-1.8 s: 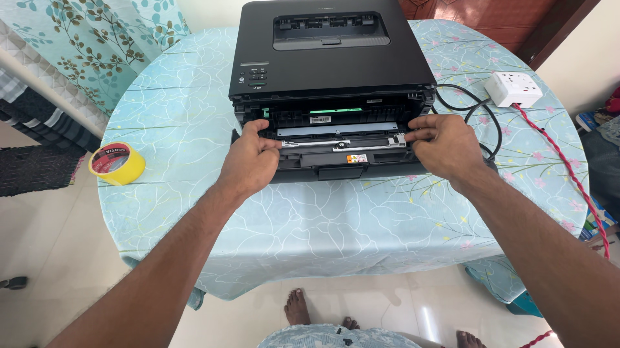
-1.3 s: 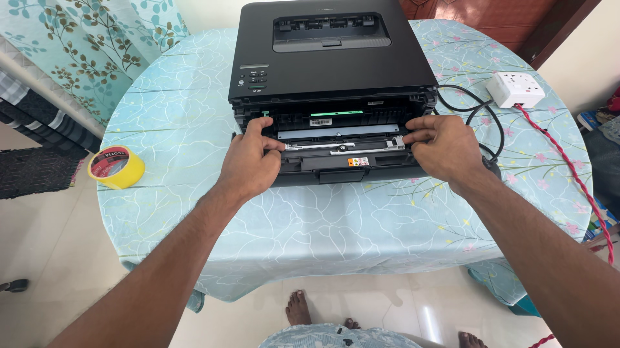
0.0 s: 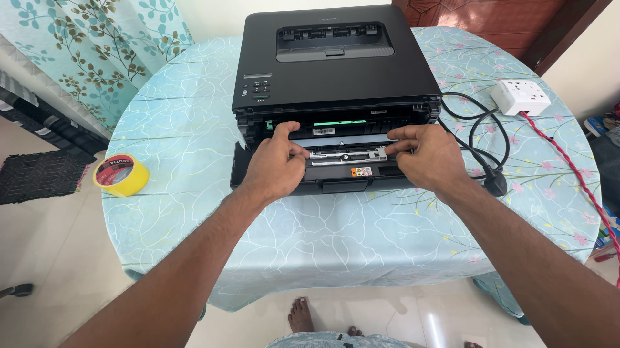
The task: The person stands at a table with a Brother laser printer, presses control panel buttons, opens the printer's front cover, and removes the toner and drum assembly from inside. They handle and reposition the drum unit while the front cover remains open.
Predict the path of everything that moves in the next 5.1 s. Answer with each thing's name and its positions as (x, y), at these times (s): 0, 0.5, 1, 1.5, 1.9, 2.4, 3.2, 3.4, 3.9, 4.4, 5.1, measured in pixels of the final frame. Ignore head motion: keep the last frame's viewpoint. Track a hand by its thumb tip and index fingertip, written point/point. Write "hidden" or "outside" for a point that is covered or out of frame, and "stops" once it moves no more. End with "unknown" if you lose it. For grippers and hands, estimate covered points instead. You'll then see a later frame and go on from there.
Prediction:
gray sliding paper guide: (312, 155) (317, 154) (326, 154) (328, 155) (330, 154) (335, 154) (336, 153) (335, 154) (325, 154) (320, 153) (309, 155)
gray sliding paper guide: (382, 152) (376, 152) (368, 153) (366, 154) (365, 153) (360, 153) (360, 152) (359, 153) (367, 152) (372, 152) (380, 152)
left hand: (294, 160)/(293, 127) (299, 159)/(299, 126) (310, 160)/(310, 126) (318, 159)/(314, 132) (323, 150)/(317, 147) (330, 154)/(321, 153) (330, 153)/(319, 152) (328, 154)/(319, 154) (319, 153)/(310, 153) (313, 154)/(304, 154) (303, 154)/(294, 155)
right hand: (411, 162)/(393, 136) (405, 159)/(387, 136) (393, 160)/(375, 138) (389, 162)/(373, 142) (374, 152)/(377, 143) (364, 155)/(371, 150) (365, 156)/(373, 149) (365, 157)/(373, 150) (373, 155)/(381, 148) (377, 152)/(385, 146) (386, 152)/(395, 146)

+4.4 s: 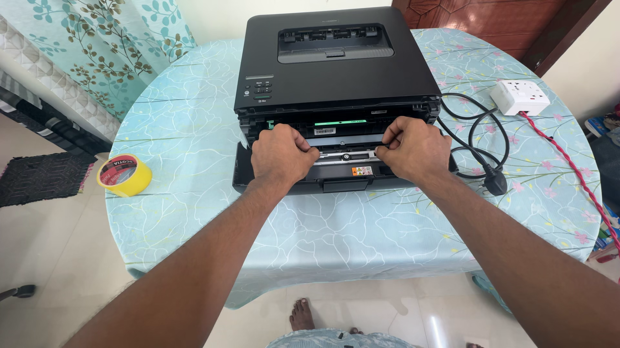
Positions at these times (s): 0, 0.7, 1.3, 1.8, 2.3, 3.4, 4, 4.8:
gray sliding paper guide: (322, 155) (312, 156) (303, 157) (299, 158) (295, 157) (288, 157) stops
gray sliding paper guide: (374, 153) (382, 153) (390, 154) (396, 154) (401, 152) (406, 150) stops
left hand: (315, 155)/(306, 155) (305, 156)/(296, 156) (296, 159)/(288, 159) (290, 160)/(284, 160) (287, 158)/(280, 159) (279, 106)/(281, 96) (290, 108)/(296, 107) (310, 130)/(315, 149)
right hand: (378, 154)/(387, 147) (388, 153)/(397, 147) (396, 155)/(407, 148) (403, 156)/(412, 148) (407, 153)/(415, 146) (407, 99)/(402, 99) (418, 101)/(408, 103) (401, 127)/(392, 137)

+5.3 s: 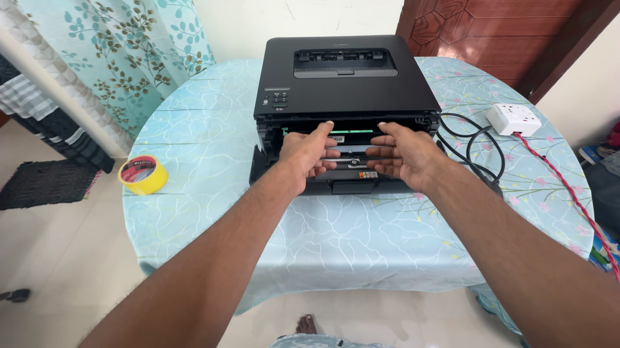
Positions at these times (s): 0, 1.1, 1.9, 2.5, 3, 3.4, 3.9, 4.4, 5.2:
left hand: (329, 125)/(333, 146) (336, 128)/(340, 141) (323, 106)/(324, 87) (319, 112)/(324, 93) stops
right hand: (383, 124)/(374, 142) (355, 127)/(351, 138) (354, 125)/(346, 133) (354, 127)/(345, 133) (353, 127)/(343, 133) (353, 129)/(345, 135) (353, 128)/(345, 134) (354, 133)/(346, 140) (355, 137)/(345, 141)

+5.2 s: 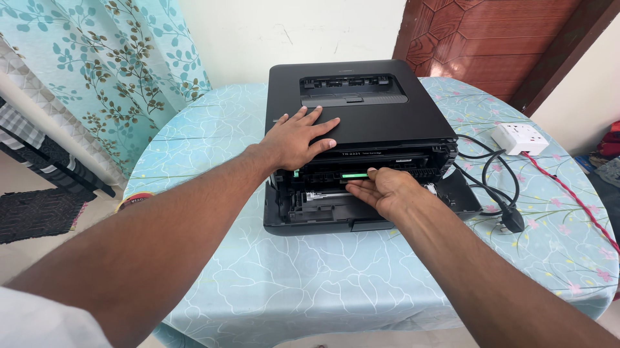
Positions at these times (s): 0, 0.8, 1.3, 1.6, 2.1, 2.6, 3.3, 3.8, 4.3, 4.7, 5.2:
black toner and drum assembly: (362, 166) (363, 164) (365, 168) (367, 172) (371, 174) (376, 177) stops
left hand: (334, 144)/(337, 123) (333, 143)/(337, 123) (334, 143)/(338, 122) (334, 144)/(338, 123) (335, 143)/(338, 122) (337, 144)/(339, 123) (336, 140)/(336, 122) (279, 158)/(289, 155) (314, 196)/(290, 179) stops
right hand: (373, 169)/(362, 173) (374, 165)/(361, 171) (379, 171)/(366, 177) (383, 177)/(370, 183) (386, 180)/(373, 186) (392, 185)/(377, 193) (395, 194)/(381, 200) (392, 194)/(383, 202) (425, 188)/(421, 207) (485, 151)/(470, 162) (450, 160)/(450, 171)

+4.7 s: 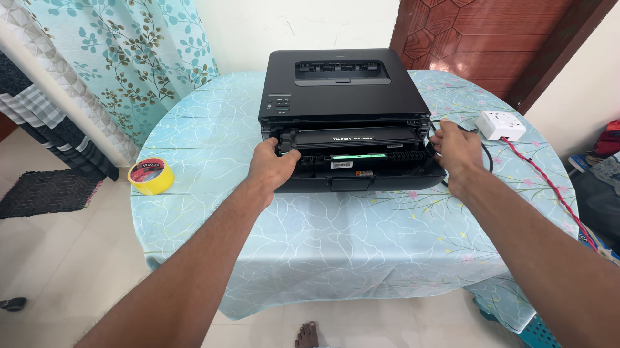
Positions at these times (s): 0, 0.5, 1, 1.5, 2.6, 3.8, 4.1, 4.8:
black toner and drum assembly: (353, 146) (352, 147) (354, 147) (353, 151) (361, 141) (343, 89) stops
left hand: (296, 156)/(280, 145) (297, 153)/(279, 147) (293, 154)/(277, 140) (289, 158)/(293, 157) (283, 156)/(295, 150) (281, 95)/(288, 85) (282, 92)/(287, 80) (284, 95)/(269, 79)
right hand: (446, 121)/(436, 133) (416, 129)/(420, 142) (415, 148)/(418, 138) (423, 158)/(418, 148) (446, 157)/(445, 135) (402, 96)/(406, 81) (402, 94)/(404, 79) (397, 87)/(414, 82)

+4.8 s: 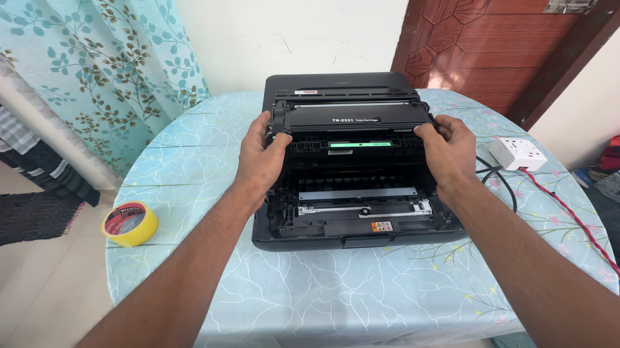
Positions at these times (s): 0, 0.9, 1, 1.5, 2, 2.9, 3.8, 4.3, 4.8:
left hand: (286, 139)/(267, 118) (313, 201)/(317, 195) (314, 208)/(319, 201) (324, 218)/(328, 206) (334, 206)/(327, 180) (348, 193)/(345, 171) (330, 157)/(313, 152) (347, 175)/(330, 168) (396, 168)/(381, 161)
right hand: (420, 130)/(436, 120) (403, 194)/(402, 190) (399, 205)/(396, 197) (390, 222)/(388, 208) (374, 210)/(375, 190) (352, 179)/(348, 170) (364, 163)/(370, 153) (377, 182)/(381, 170) (451, 199)/(439, 193)

